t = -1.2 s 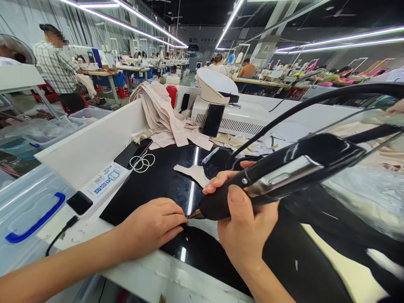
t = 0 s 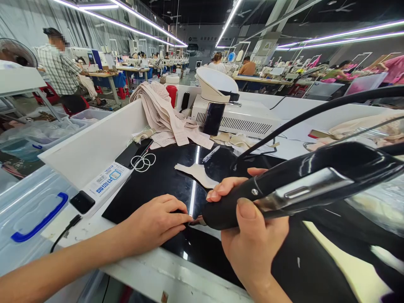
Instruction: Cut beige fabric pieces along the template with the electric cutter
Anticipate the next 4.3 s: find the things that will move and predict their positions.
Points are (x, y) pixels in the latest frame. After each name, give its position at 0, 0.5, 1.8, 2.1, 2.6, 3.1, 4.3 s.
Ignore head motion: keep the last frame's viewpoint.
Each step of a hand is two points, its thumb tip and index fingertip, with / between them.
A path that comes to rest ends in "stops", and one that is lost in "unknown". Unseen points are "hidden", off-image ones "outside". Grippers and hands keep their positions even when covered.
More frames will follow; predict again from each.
black electric cutter: (297, 183) (331, 191) (342, 186) (327, 181) (327, 184) (320, 189) (382, 203)
translucent plastic template: (211, 231) (219, 236) (218, 233) (217, 231) (217, 232) (214, 232) (192, 217)
left hand: (185, 225)/(195, 222) (184, 233)/(191, 231) (198, 234)/(216, 219) (194, 237)/(214, 217) (194, 238)/(215, 217) (193, 239)/(218, 213) (192, 199)/(196, 201)
right hand: (237, 190)/(251, 174) (268, 192)/(281, 174) (271, 188)/(285, 172) (263, 185)/(277, 170) (261, 187)/(274, 172) (254, 195)/(264, 174) (304, 200)/(315, 181)

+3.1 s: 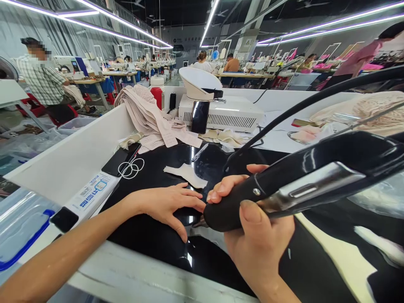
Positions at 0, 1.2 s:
black electric cutter: (303, 180) (364, 189)
translucent plastic template: (210, 234) (187, 220)
left hand: (189, 244)/(213, 212) (186, 201)/(190, 202)
right hand: (239, 193)/(249, 169) (289, 193)/(298, 171)

